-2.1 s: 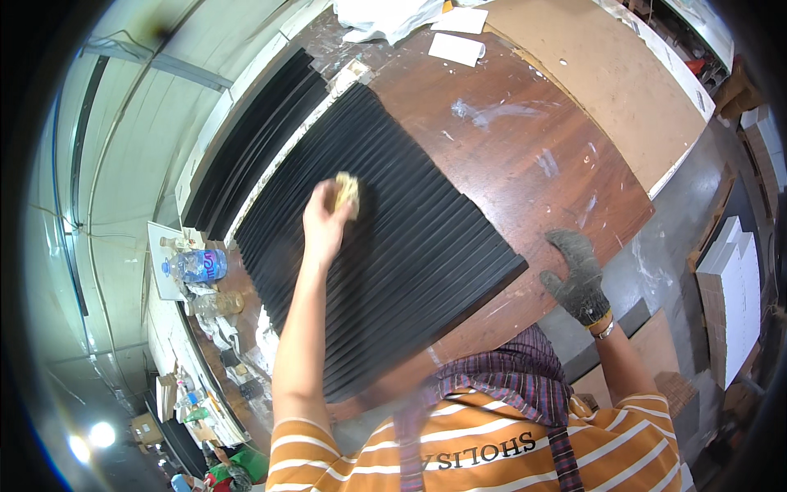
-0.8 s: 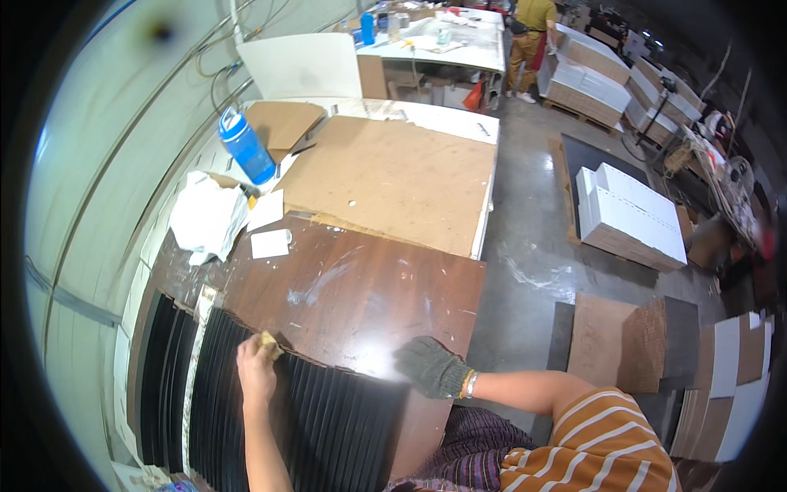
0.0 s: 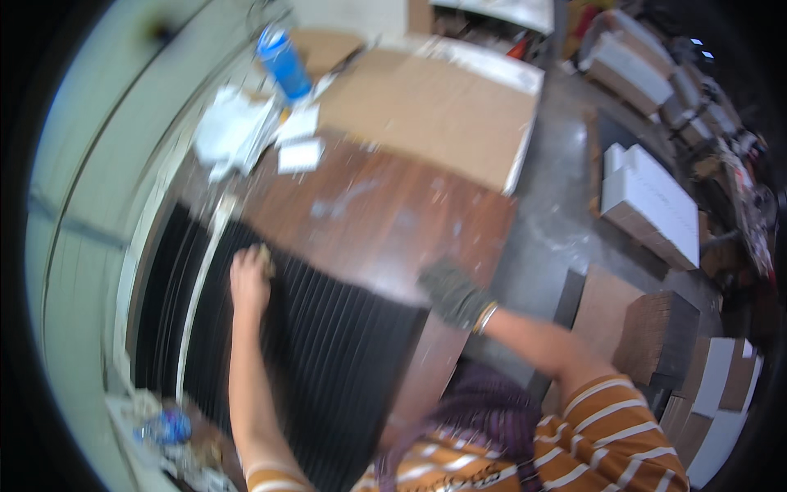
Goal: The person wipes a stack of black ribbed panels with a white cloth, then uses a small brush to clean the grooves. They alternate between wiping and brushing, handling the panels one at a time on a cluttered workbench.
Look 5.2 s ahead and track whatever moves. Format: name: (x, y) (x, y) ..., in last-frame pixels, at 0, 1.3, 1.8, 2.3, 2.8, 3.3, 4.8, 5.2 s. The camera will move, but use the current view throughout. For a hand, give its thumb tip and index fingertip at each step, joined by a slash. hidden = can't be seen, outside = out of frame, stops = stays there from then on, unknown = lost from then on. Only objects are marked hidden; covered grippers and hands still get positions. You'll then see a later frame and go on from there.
small yellow sponge: (266, 260) (342, 274) (335, 279) (315, 277) (303, 307) (259, 442) (304, 485) (325, 458)
left hand: (269, 270)/(273, 254) (321, 279)/(342, 273) (317, 286)/(335, 278) (301, 288)/(313, 277) (298, 322)/(303, 305) (264, 442)/(261, 432) outside/(306, 486) (331, 473)/(328, 461)
right hand: (433, 299)/(422, 284) (438, 296)/(424, 280) (429, 299)/(417, 281) (428, 299)/(417, 279) (433, 293)/(420, 278) (430, 301)/(413, 276) (419, 314)/(403, 269) (419, 316)/(402, 270)

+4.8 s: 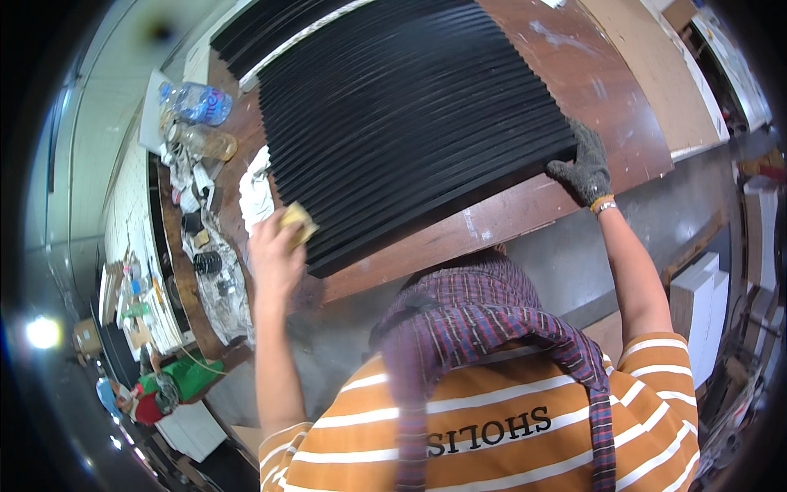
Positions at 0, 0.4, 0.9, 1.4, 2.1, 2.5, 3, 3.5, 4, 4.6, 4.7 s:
small yellow sponge: (298, 224) (351, 210) (338, 209) (272, 250) (319, 240) (308, 250) (373, 232) (234, 295) (220, 267) (220, 298) (220, 296)
left hand: (298, 246)/(299, 225) (339, 230)/(350, 214) (335, 232)/(343, 208) (283, 264)/(286, 239) (306, 264)/(312, 247) (301, 274)/(304, 253) (366, 257)/(371, 237) (238, 302)/(235, 289) (231, 267)/(224, 265) (232, 296)/(222, 298) (231, 296)/(221, 297)
right hand: (549, 164)/(569, 120) (547, 167)/(567, 121) (545, 164)/(565, 120) (544, 164)/(564, 120) (547, 162)/(566, 119) (545, 162)/(565, 120) (546, 162)/(565, 119) (561, 156)/(569, 117) (577, 155)/(584, 119) (583, 154)/(589, 122) (583, 154)/(589, 122)

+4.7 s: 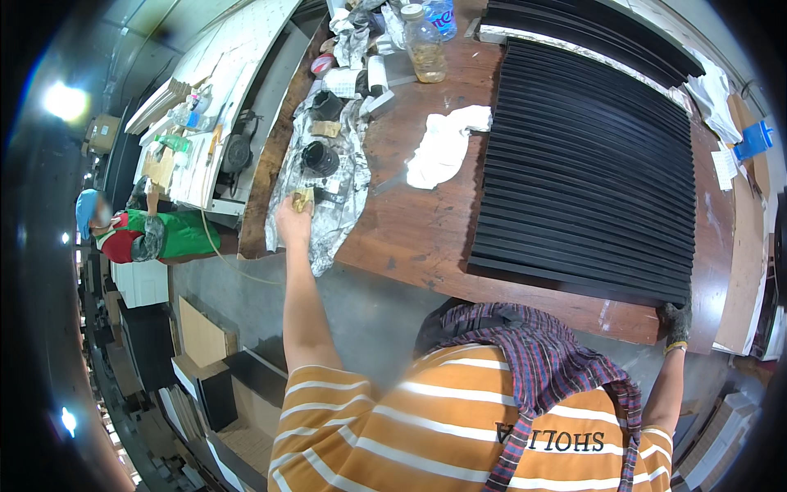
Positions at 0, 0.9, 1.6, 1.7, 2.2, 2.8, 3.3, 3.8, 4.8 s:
white wiping cloth: (441, 148) (448, 165) (606, 261) (625, 266) (472, 250) (416, 259) (500, 214) (627, 223) (643, 246)
left hand: (308, 204)/(294, 197) (457, 149)/(461, 137) (596, 284)/(624, 274) (618, 282)/(644, 272) (482, 259)/(493, 231) (419, 251)/(423, 226) (493, 224)/(502, 199) (631, 227)/(639, 221) (619, 253)/(632, 243)
right hand: (665, 301)/(682, 281) (654, 301)/(682, 275) (648, 296)/(680, 262) (649, 294)/(678, 262) (648, 296)/(678, 261) (669, 270)/(682, 248) (663, 255)/(685, 232) stops

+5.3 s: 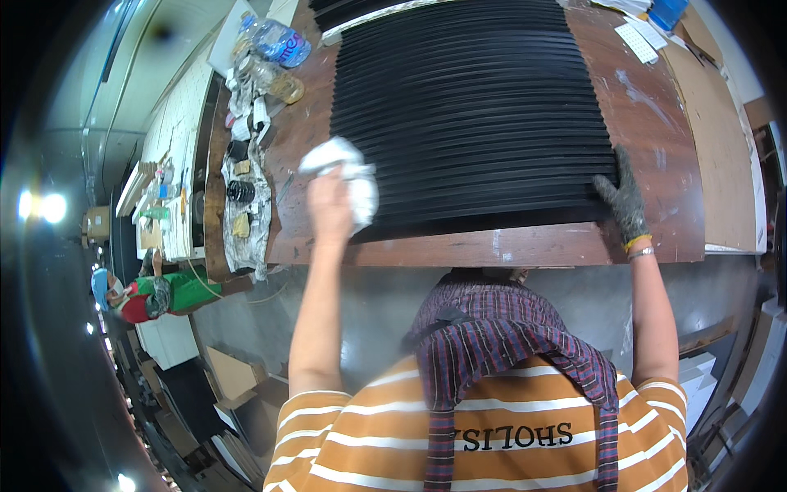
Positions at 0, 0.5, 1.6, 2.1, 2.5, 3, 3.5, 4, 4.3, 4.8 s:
white wiping cloth: (344, 181) (433, 159) (305, 244) (367, 191) (318, 204) (356, 174) (562, 61) (384, 103) (414, 91) (498, 82)
left hand: (337, 190)/(338, 177) (427, 182)/(435, 167) (313, 248)/(307, 232) (378, 200)/(377, 183) (327, 225)/(325, 209) (348, 204)/(354, 191) (555, 83)/(572, 72) (370, 126)/(382, 116) (409, 106)/(417, 89) (490, 108)/(508, 101)
right hand: (592, 172)/(617, 144) (580, 218)/(615, 163) (582, 213)/(612, 158) (589, 211)/(614, 157) (582, 219)/(617, 160) (563, 222)/(584, 149) (561, 228)/(584, 153) (560, 230)/(583, 157) (561, 229)/(582, 158) (562, 222)/(579, 160)

